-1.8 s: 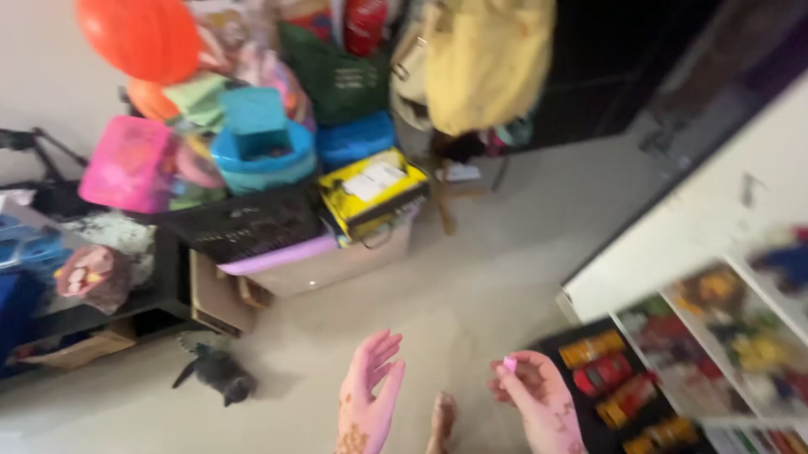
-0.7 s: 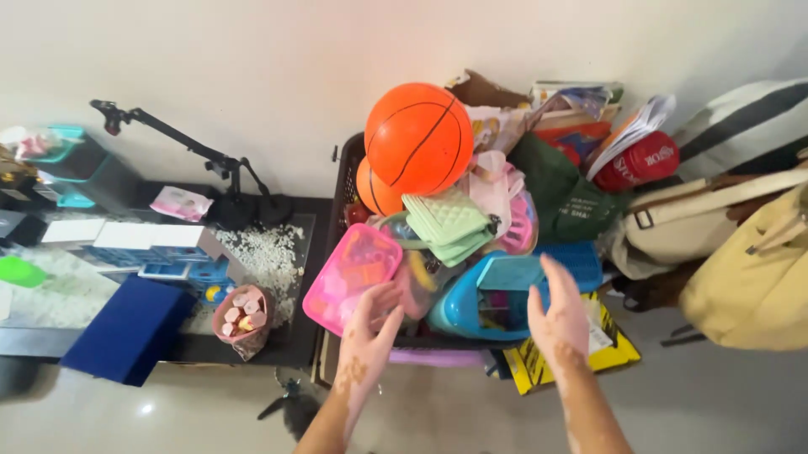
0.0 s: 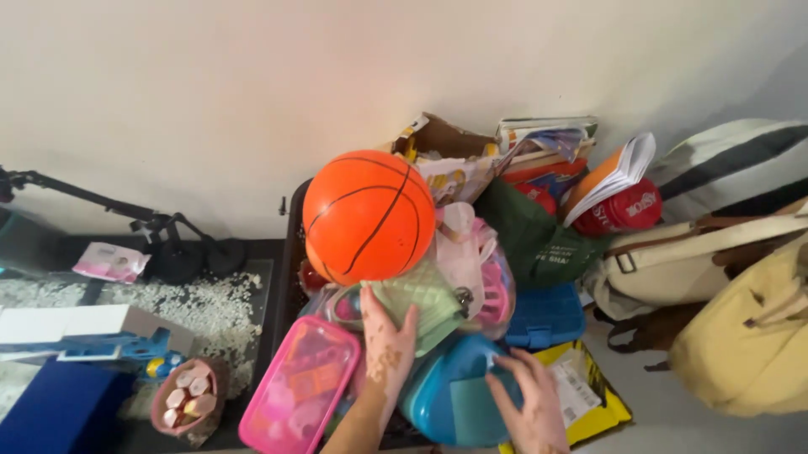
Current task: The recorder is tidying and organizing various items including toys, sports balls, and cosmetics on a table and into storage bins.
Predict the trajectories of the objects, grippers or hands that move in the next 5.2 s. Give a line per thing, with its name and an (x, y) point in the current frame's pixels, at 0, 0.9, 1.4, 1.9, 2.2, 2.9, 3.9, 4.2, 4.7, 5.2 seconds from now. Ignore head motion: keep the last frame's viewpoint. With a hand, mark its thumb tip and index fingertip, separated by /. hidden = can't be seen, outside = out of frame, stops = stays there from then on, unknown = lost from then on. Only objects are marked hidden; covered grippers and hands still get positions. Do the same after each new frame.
blue plastic bin with flip lid: (462, 395) (488, 344) stops
mint green quilted handbag: (418, 304) (456, 283) (590, 146) (473, 50) (455, 38) (366, 3) (369, 204) (329, 174) (360, 206) (360, 206)
large bright orange basketball: (369, 216) (360, 154) (367, 151) (359, 142) (305, 147) (288, 221) (291, 212) (284, 215) (290, 202) (363, 163)
small orange basketball: (323, 262) (323, 262) (323, 262) (323, 262) (323, 262) (323, 262) (323, 262) (323, 262) (323, 262) (370, 256)
left hand: (412, 309)/(364, 285) (359, 202)/(309, 138) (372, 182)/(319, 142) (372, 181)/(323, 120) (280, 167)/(273, 165) (281, 253)/(250, 262) (285, 255)/(242, 245) (279, 259)/(237, 250) (283, 245)/(237, 231) (375, 194)/(326, 138)
right hand: (488, 386)/(498, 358) (467, 289)/(474, 280) (633, 152)/(619, 155) (535, 29)/(504, 25) (503, 37)/(470, 33) (393, 0)/outside (400, 218)/(388, 214) (342, 181)/(334, 175) (394, 211)/(389, 203) (325, 299)/(357, 239)

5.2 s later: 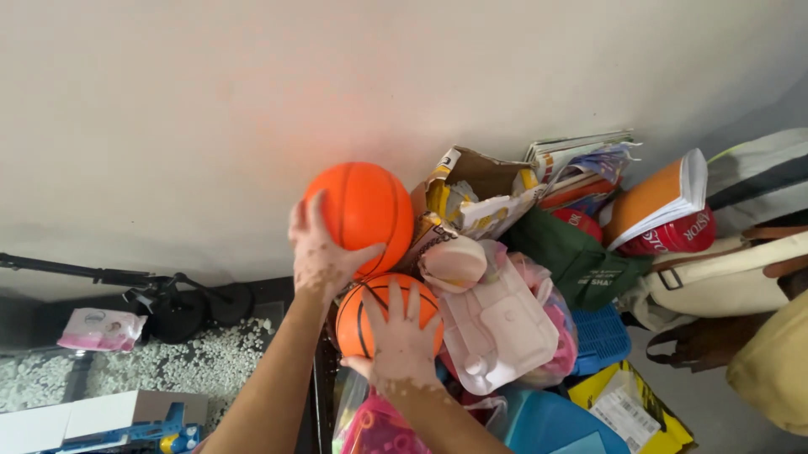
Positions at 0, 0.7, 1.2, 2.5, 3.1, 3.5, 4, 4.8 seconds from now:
large bright orange basketball: (359, 217) (397, 202) stops
small orange basketball: (388, 320) (411, 306) (434, 310) (445, 328) stops
white plastic toy tray: (496, 325) (496, 325) (603, 309) (532, 314) stops
pink lidded toy container: (383, 430) (383, 430) (383, 430) outside (513, 169) (525, 140) (509, 172) (509, 172)
clear plastic bag of toy rings: (472, 420) (472, 420) (472, 420) (472, 420) (469, 401) (468, 402) (450, 429) (455, 423)
left hand: (378, 238)/(307, 183) (406, 241)/(340, 182) (449, 356)/(421, 281) outside/(357, 432) (467, 162)/(418, 166) (488, 116)/(425, 167) (456, 377)/(444, 350) (410, 348)/(415, 352)
right hand: (345, 372)/(367, 292) (549, 316)/(587, 286) (637, 252)/(636, 242) (436, 428)/(427, 402) (500, 396)/(499, 389) (501, 402)/(504, 396) (462, 452)/(454, 438) (517, 437)/(510, 421)

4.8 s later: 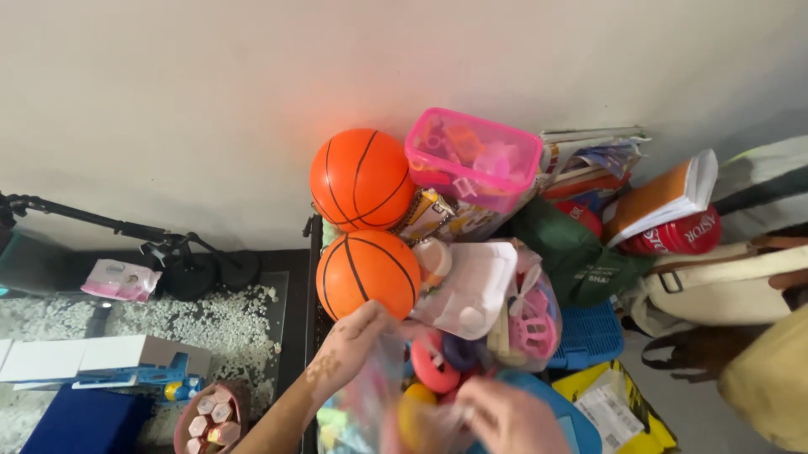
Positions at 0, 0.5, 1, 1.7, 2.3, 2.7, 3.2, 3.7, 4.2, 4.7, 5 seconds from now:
clear plastic bag of toy rings: (414, 397) (401, 401) (402, 408) (387, 403) (387, 398) (397, 384) (390, 382) (403, 395) (397, 394) (384, 403) (382, 402)
left hand: (384, 322)/(389, 327) (386, 317)/(377, 316) (418, 326)/(418, 326) (433, 356)/(452, 326) (441, 374)/(440, 382) (461, 341)/(449, 340) (413, 349)/(420, 340) (422, 345)/(430, 339) (392, 327)/(392, 327) (423, 335)/(435, 316) (420, 341)/(424, 337)

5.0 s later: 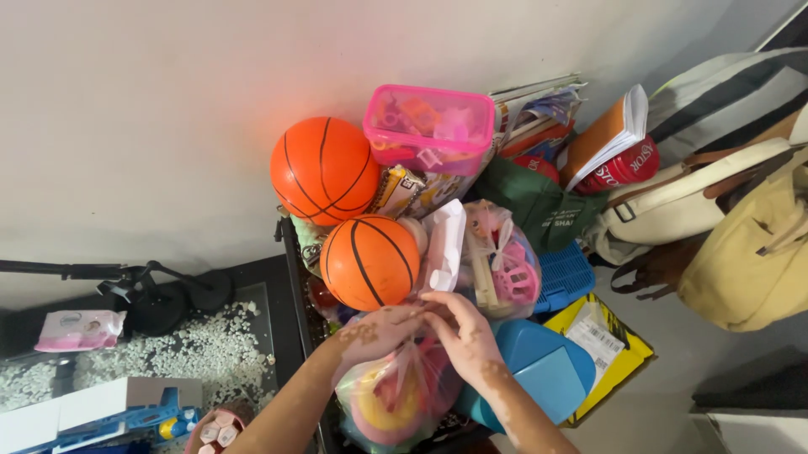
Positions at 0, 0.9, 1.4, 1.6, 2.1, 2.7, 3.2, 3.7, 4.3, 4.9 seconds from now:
blue plastic bin with flip lid: (538, 373) (538, 373) (538, 373) (538, 373) (538, 373) (542, 370) (578, 351) (580, 346) (595, 356) (595, 356)
clear plastic bag of toy rings: (398, 391) (399, 383) (416, 377) (420, 377) (422, 370) (433, 370) (450, 365) stops
left hand: (421, 327)/(424, 322) (414, 317)/(418, 327) (428, 322)/(432, 316) (429, 320)/(433, 313) (414, 304)/(421, 301) (410, 367)/(406, 346) (368, 421)/(354, 396) outside outside/(292, 452) outside
right hand: (427, 322)/(424, 305) (427, 329)/(428, 322) (449, 316)/(442, 294) (449, 311)/(439, 298) (483, 312)/(490, 296) (555, 356)/(582, 306) (597, 338)/(621, 295) (524, 354)/(527, 317) (532, 383)/(526, 363) outside

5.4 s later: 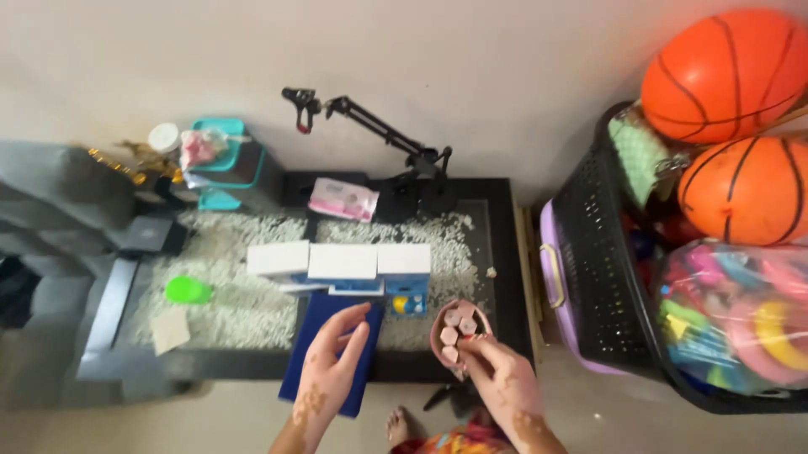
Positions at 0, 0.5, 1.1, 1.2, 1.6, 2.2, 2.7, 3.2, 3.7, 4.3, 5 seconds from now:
green pen with decorative topper: hidden hidden hidden hidden (471, 263) (431, 211) (402, 193) (385, 215) (389, 212) (361, 185) (377, 216)
white and blue toy house end section: (404, 272) (404, 272) (404, 272) (404, 272) (404, 272) (404, 272) (404, 272) (404, 272) (404, 272) (424, 250) (475, 200)
left hand: (365, 329)/(365, 308) (375, 291)/(376, 274) (398, 246)/(396, 229) (407, 248)/(406, 234) (396, 256)/(398, 241) (410, 212)/(416, 207) (390, 196)/(395, 187) (376, 216)/(378, 207) (376, 209)/(379, 198) (318, 182)/(324, 185) (330, 206)/(340, 208)
right hand: (467, 357)/(468, 345) (503, 329)/(502, 322) (435, 262)/(441, 260) (432, 259)/(438, 258) (470, 272)/(473, 260) (421, 211)/(426, 200) (410, 204)/(404, 170) (394, 226)/(391, 203) (392, 229)/(389, 199) (430, 267)/(428, 223) (494, 218)/(496, 185)

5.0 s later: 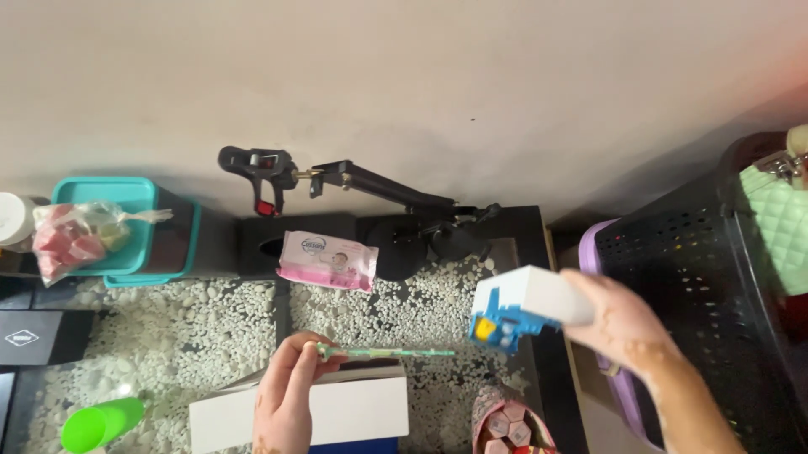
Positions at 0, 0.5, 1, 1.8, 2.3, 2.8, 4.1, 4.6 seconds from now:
green pen with decorative topper: (384, 353) (421, 355) (442, 339) (443, 333) (444, 332) (390, 314) (373, 314) (353, 310)
white and blue toy house end section: (528, 304) (530, 221) (526, 180) stops
white and blue toy house middle section: (356, 402) (356, 402) (356, 402) (356, 402) (356, 402) (356, 402) (525, 241) (531, 229)
left hand: (307, 349)/(325, 342) (347, 350)/(363, 344) (372, 338)/(383, 333) (372, 325)/(384, 330) (373, 325)/(385, 328) (326, 310)/(336, 305) (306, 304)/(321, 294) (277, 302)/(294, 291)
right hand: (559, 335)/(558, 276) (565, 233)/(548, 191) (561, 266)/(588, 234) (505, 259)/(507, 242) (510, 257)/(512, 243) (437, 360)/(436, 332) (561, 265)/(552, 215) (557, 273)/(568, 216)

